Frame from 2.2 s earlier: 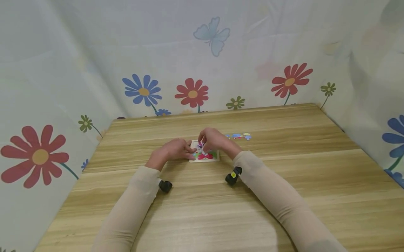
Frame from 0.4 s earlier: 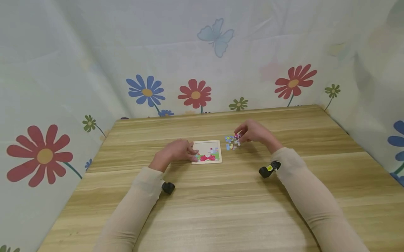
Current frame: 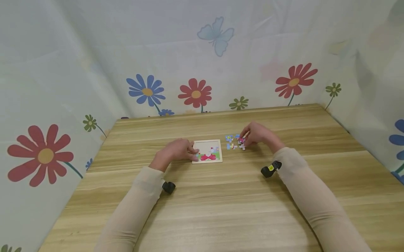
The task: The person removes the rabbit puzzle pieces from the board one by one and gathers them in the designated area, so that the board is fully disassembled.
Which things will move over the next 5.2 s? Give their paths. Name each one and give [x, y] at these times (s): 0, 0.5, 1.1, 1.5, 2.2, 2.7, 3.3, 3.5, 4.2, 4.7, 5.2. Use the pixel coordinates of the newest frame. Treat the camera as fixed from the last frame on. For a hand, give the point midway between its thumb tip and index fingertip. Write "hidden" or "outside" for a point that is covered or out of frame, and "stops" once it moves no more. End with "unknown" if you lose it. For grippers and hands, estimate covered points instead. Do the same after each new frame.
right hand: [238, 142] [238, 143] [237, 143] [230, 140] [210, 148] [209, 151] [210, 149] stops

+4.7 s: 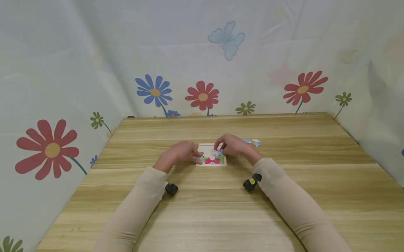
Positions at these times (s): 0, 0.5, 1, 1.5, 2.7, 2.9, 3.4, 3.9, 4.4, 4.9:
pale lavender and blue puzzle piece: [217, 153] [217, 154] [220, 151] [242, 145] [254, 149] [255, 149] stops
right hand: [215, 151] [215, 151] [218, 148] [238, 142] [251, 149] [251, 149] [252, 149] [236, 150] [207, 154] [200, 159]

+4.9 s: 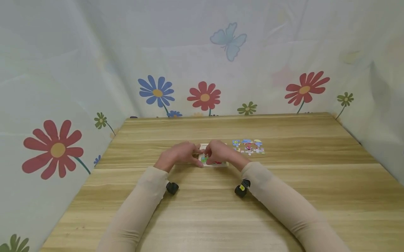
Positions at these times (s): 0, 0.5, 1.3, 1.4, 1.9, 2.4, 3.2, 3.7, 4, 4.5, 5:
light green corner puzzle piece: [204, 160] [204, 159] [204, 158] [204, 158] [214, 153] [229, 146] [237, 158] stops
right hand: [202, 159] [202, 157] [202, 154] [203, 153] [212, 148] [226, 142] [235, 153] [235, 155] [235, 156] [233, 155] [214, 155]

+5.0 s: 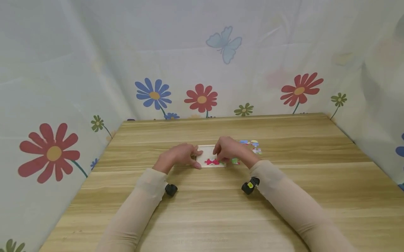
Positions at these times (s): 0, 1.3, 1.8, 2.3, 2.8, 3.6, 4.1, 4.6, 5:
bright pink puzzle piece: [210, 162] [209, 161] [209, 161] [209, 161] [209, 162] [239, 150] [250, 155] [248, 160] [248, 161]
right hand: [212, 156] [208, 162] [209, 161] [208, 159] [207, 158] [236, 146] [245, 151] [244, 157] [244, 158]

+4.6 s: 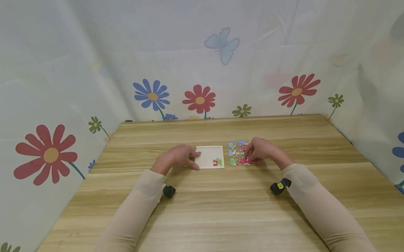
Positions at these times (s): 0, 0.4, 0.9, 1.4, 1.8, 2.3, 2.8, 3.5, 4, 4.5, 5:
green and red corner puzzle piece: [217, 162] [217, 162] [217, 162] [217, 162] [217, 162] [217, 162] [217, 163] [217, 163] [216, 161] [216, 158] [233, 148]
right hand: [242, 158] [242, 159] [242, 159] [243, 158] [229, 154] [212, 157] [212, 160] [212, 161] [212, 159] [212, 155] [229, 145]

